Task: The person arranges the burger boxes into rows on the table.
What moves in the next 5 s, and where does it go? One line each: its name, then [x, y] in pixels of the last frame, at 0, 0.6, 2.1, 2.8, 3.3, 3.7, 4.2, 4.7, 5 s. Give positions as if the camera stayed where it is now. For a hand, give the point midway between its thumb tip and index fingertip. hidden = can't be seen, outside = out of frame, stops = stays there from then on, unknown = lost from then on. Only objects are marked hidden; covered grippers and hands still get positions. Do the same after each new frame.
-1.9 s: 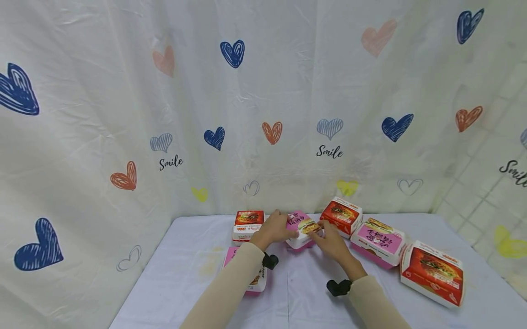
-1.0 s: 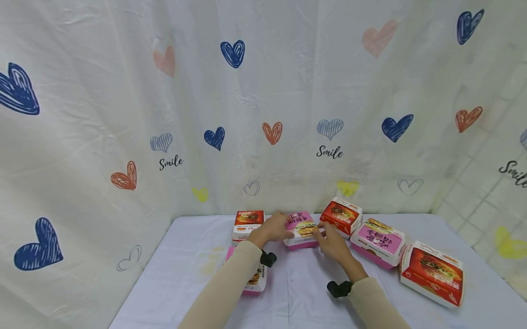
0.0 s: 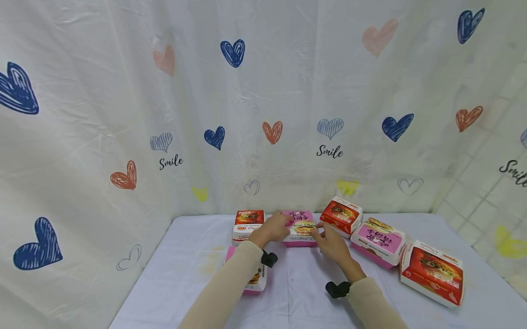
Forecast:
red burger box: [432, 273] [432, 273] [432, 273] [432, 273] [433, 278] [431, 288] [415, 299] [381, 292] [355, 284]
left hand: [299, 227] [299, 226] [341, 235] [396, 278] [423, 285] [420, 287] [408, 288] [372, 284] [348, 278]
right hand: [321, 230] [320, 230] [384, 239] [458, 252] unknown

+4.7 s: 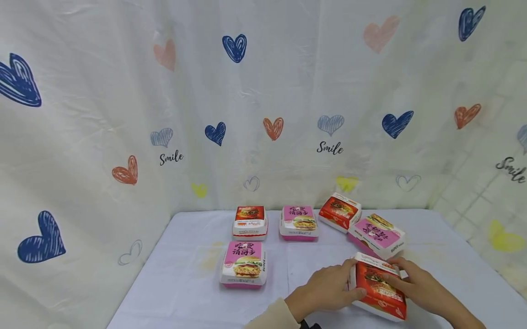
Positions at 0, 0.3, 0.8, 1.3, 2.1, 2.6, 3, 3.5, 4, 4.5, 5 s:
red burger box: [379, 286] [354, 278] [328, 267] [316, 265] [311, 264] stops
left hand: [370, 278] [347, 273] [322, 262] [310, 260] [306, 258] [305, 258] [303, 256] [301, 256] [306, 258] [310, 261] [311, 262]
right hand: [390, 270] [367, 262] [340, 254] [329, 251] [330, 253] [330, 256] [331, 257] [331, 258] [331, 257] [332, 258] [329, 251]

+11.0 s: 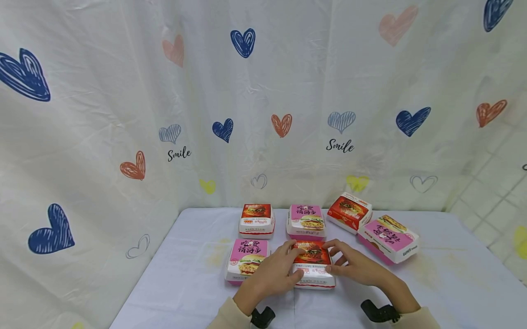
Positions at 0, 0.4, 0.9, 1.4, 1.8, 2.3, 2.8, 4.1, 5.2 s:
pink burger box: [388, 239] [388, 239] [388, 239] [388, 239] [388, 239] [389, 239] [390, 239] [384, 259] [383, 268]
left hand: [313, 264] [313, 262] [314, 259] [341, 262] [376, 257] [386, 246] [384, 240] [383, 261] [380, 272]
right hand: [331, 260] [331, 259] [340, 251] [376, 233] [408, 227] [420, 230] [422, 236] [404, 246] [399, 253]

